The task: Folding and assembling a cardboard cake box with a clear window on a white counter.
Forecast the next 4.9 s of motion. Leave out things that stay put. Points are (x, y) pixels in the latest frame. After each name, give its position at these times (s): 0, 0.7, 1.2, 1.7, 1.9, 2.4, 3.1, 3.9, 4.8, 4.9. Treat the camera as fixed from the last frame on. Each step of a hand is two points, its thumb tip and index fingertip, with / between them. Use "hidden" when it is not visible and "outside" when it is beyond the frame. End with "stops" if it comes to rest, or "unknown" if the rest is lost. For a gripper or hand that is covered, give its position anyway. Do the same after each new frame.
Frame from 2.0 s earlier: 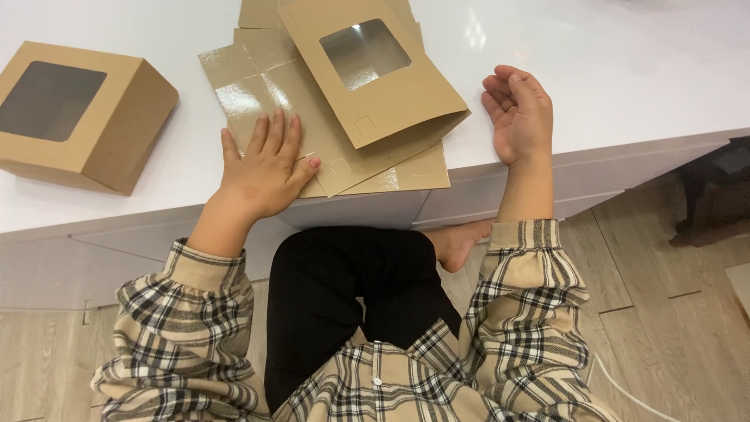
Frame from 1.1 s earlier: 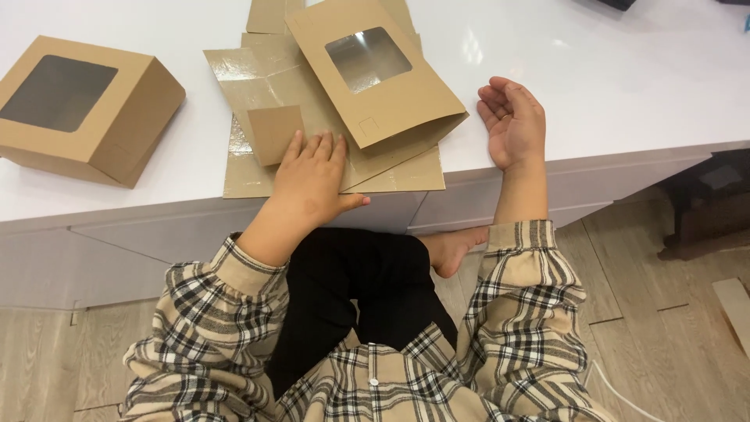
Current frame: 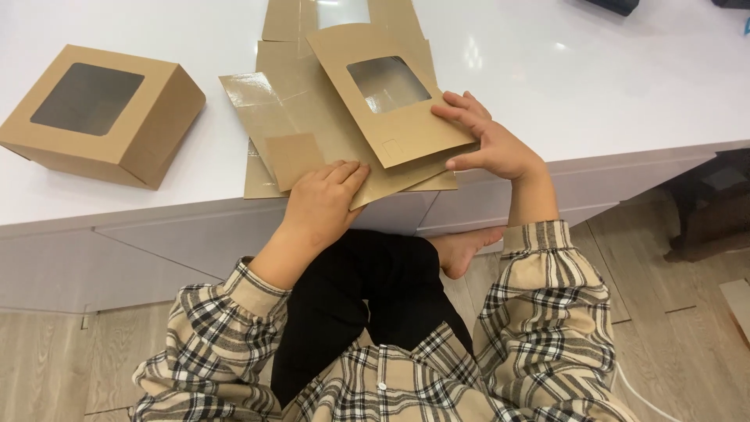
unfolded brown cardboard cake box with clear window: (348, 117) (390, 90) (394, 83) (394, 81) stops
left hand: (362, 202)/(366, 169) (352, 182)/(356, 163) (336, 144)/(339, 153) (327, 116)/(311, 77) (339, 111)/(344, 101) (374, 154)/(373, 128) (390, 152)/(389, 129) (386, 162)/(371, 128) (376, 188)/(346, 141) (389, 185)/(356, 138)
right hand: (445, 167)/(437, 110) (498, 101)/(495, 93) (496, 107)/(492, 97) (490, 109)/(495, 114) (489, 110)/(488, 111) (488, 109)/(484, 108) (490, 110)/(490, 99) (494, 107)/(495, 93) (488, 106)/(491, 110) (488, 111)/(489, 105)

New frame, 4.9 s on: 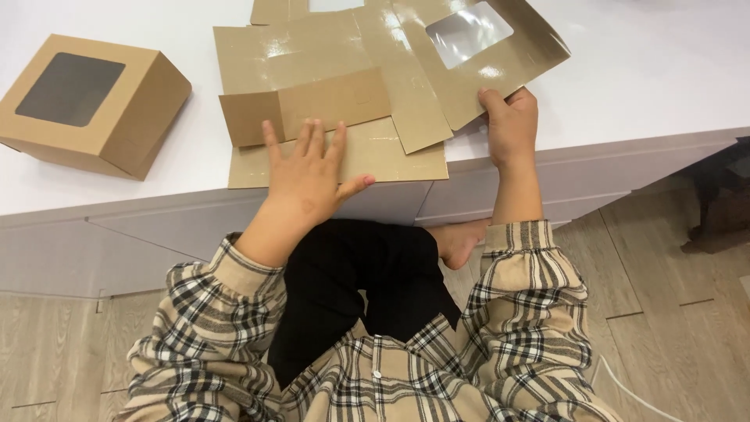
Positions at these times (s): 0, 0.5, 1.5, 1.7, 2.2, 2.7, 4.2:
unfolded brown cardboard cake box with clear window: (384, 61) (385, 60) (358, 76) (356, 78) (353, 77) (345, 73) (308, 65)
left hand: (376, 176)/(344, 127) (433, 154)/(414, 118) (391, 105)/(371, 79) (387, 110)/(365, 43) (395, 115)/(395, 84) (419, 143)/(404, 78) (424, 88)/(374, 103)
right hand: (484, 96)/(486, 90) (466, 101)/(470, 88) (493, 92)/(493, 68) (492, 94)/(495, 71) (502, 84)/(513, 58) (500, 75)/(495, 68) (482, 82)/(473, 83)

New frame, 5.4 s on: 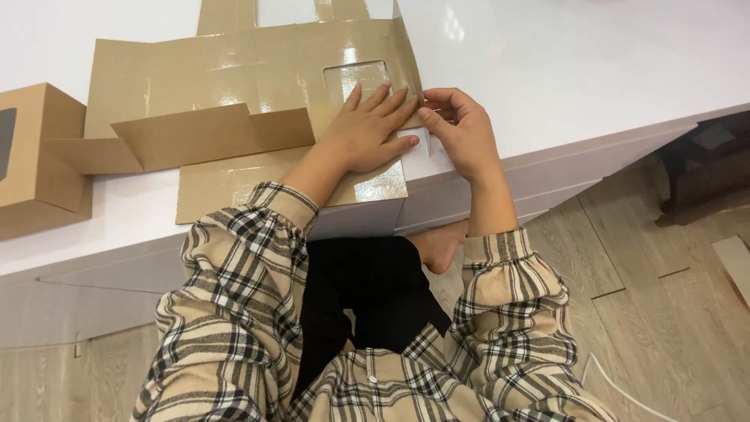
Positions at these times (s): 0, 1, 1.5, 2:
left hand: (418, 139)/(418, 103) (403, 133)/(409, 121) (394, 119)/(406, 105) (401, 122)/(406, 104)
right hand: (419, 108)/(423, 95) (434, 106)/(447, 109) (433, 108)/(455, 106) (425, 110)/(434, 115)

